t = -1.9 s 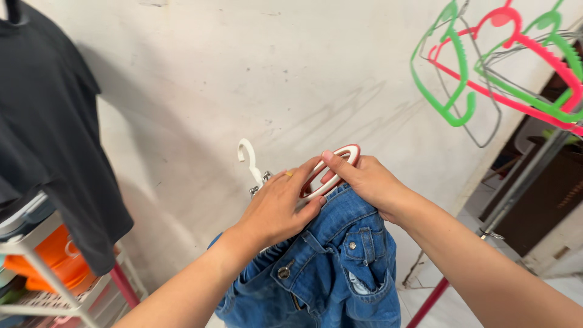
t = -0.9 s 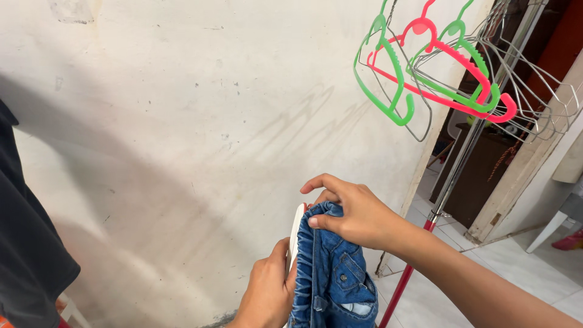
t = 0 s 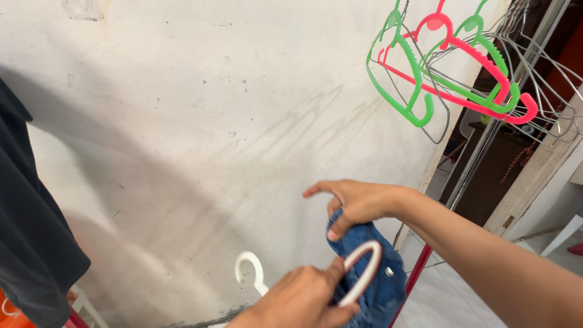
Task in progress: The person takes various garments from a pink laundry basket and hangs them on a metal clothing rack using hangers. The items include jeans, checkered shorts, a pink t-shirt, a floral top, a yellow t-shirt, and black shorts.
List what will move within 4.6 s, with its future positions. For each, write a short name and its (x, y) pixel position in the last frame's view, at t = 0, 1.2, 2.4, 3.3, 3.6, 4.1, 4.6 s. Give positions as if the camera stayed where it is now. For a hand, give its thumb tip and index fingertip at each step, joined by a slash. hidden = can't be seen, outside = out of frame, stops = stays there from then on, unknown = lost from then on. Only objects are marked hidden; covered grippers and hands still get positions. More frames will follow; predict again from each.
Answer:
blue denim jeans: (375, 278) (312, 302) (300, 271) (273, 257) (264, 260) (276, 247) (284, 258)
white and red clamp hanger: (346, 278) (284, 272) (320, 281) (288, 224) (277, 218) (269, 174) (275, 189)
left hand: (348, 310)/(341, 266) (301, 208)/(291, 212) (314, 190)/(302, 206) (247, 123)/(253, 130) (225, 121)/(231, 124) (199, 114)/(200, 121) (206, 137)/(205, 145)
right hand: (336, 239)/(306, 198) (290, 237)/(309, 234) (337, 207)/(326, 221) (326, 277)/(324, 267) (296, 287)/(320, 242) (345, 220)/(348, 198) (355, 212)/(350, 200)

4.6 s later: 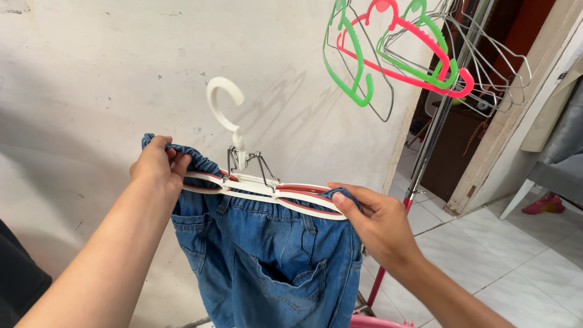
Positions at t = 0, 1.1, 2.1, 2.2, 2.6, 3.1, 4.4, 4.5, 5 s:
blue denim jeans: (269, 255) (298, 251) (316, 255) (303, 259) (309, 259) (277, 259) (289, 263) (292, 263) (252, 250)
white and red clamp hanger: (251, 185) (272, 175) (281, 237) (273, 236) (274, 241) (241, 254) (260, 254) (271, 249) (266, 208)
left hand: (167, 138)/(168, 147) (312, 188)/(311, 156) (313, 176)/(302, 172) (316, 181)/(300, 172) (322, 169)/(299, 169) (262, 167)/(247, 181) (265, 138)/(257, 169) (273, 130)/(267, 158) (218, 84)/(229, 105)
right hand: (335, 199)/(328, 187) (323, 146)/(326, 149) (314, 160)/(310, 156) (313, 166)/(310, 161) (312, 157)/(306, 153) (280, 184)/(282, 195) (301, 166)/(292, 183) (303, 161)/(292, 181) (259, 245)/(282, 172)

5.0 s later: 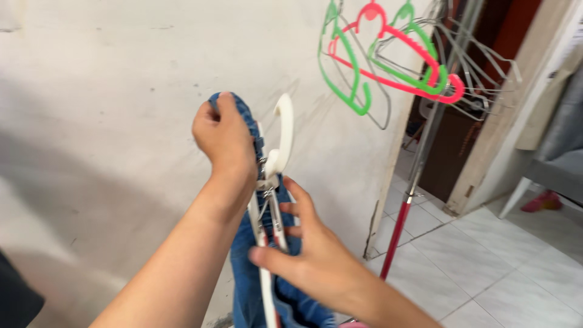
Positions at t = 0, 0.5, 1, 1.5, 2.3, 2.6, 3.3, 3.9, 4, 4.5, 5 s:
blue denim jeans: (255, 255) (290, 247) (248, 274) (243, 279) (280, 286) (248, 280) (303, 245) (342, 248) (343, 248) (351, 248) (329, 244)
white and red clamp hanger: (269, 214) (301, 183) (258, 233) (253, 243) (252, 238) (235, 225) (285, 154) (303, 182) (304, 182) (301, 178) (287, 203)
left hand: (224, 94)/(235, 114) (261, 93)/(254, 124) (205, 159)/(208, 170) (213, 179)/(213, 188) (243, 187)/(229, 202) (225, 166)/(216, 181) (304, 144)/(272, 148) (320, 201)/(275, 165) (320, 206)/(279, 172) (317, 200)/(272, 174) (283, 169)/(282, 168)
right hand: (262, 251)/(285, 179) (335, 195)/(330, 193) (274, 245)/(287, 260) (292, 253)/(310, 277) (286, 210)/(308, 228) (270, 222)/(288, 240) (304, 115)/(304, 138) (323, 139)/(325, 163) (325, 139)/(326, 162) (324, 127)/(349, 157) (324, 117)/(365, 141)

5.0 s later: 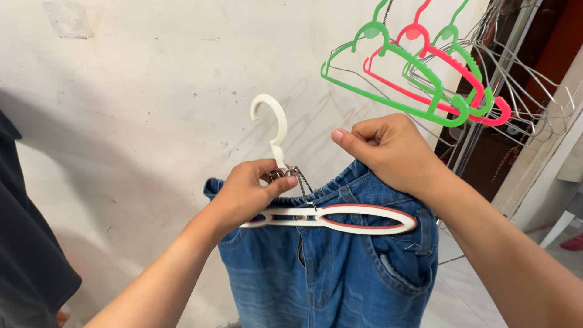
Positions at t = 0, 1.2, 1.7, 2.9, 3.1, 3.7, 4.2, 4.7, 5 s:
blue denim jeans: (332, 260) (319, 184) (221, 254) stops
white and red clamp hanger: (293, 215) (298, 71) (282, 66) stops
left hand: (292, 181)/(292, 179) (307, 22)/(301, 19) (266, 141)/(253, 119) outside outside outside outside outside/(384, 321) (440, 317)/(431, 307)
right hand: (334, 133)/(374, 158) (316, 70)/(337, 52) (295, 84)/(302, 38) outside outside outside outside outside (518, 302)/(474, 308)

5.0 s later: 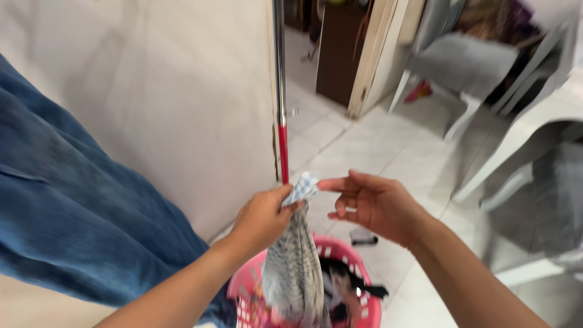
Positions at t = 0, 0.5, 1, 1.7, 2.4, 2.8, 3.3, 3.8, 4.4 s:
blue and white checkered shorts: (293, 264) (294, 137) (360, 108) (362, 126) (381, 141) (351, 153) (332, 166) (342, 169) (284, 185)
left hand: (300, 205)/(296, 199) outside/(312, 1) (329, 35)/(324, 58) outside (298, 53)/(275, 70) (270, 42)/(255, 43) (365, 33)/(353, 67) (240, 45)/(232, 68) (194, 92)/(198, 85)
right hand: (351, 168)/(319, 187) (319, 44)/(310, 42) outside outside outside (451, 1)/(498, 36) outside/(389, 38) (462, 11)/(500, 50) (341, 135)/(355, 117)

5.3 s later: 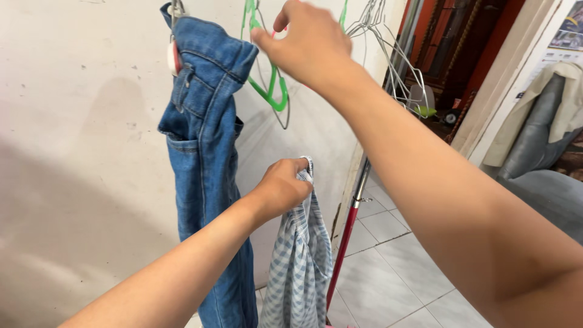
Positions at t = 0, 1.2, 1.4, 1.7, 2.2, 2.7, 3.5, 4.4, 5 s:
blue and white checkered shorts: (301, 260) (297, 242) (296, 232) (290, 235) (259, 232) (296, 237) (286, 231) (327, 235) (358, 198)
green plastic hanger: (266, 59) (327, 21) (346, 53) (365, 143) (382, 190) (356, 188) (414, 154) (358, 151) (475, 21)
left hand: (303, 184)/(307, 165) (297, 155)/(299, 135) (293, 144)/(298, 130) (286, 142)/(291, 128) (258, 141)/(270, 130) (332, 149)/(328, 148) (351, 145)/(358, 138) (318, 157)/(322, 157) (362, 33)/(366, 40)
right hand: (257, 34)/(284, 31) (361, 13)/(364, 7) (379, 68)/(394, 25) (381, 122)/(380, 107) (386, 168)/(383, 181) (351, 187)/(346, 186) (334, 257)/(333, 229) (468, 201)/(466, 195) (565, 80)/(546, 81)

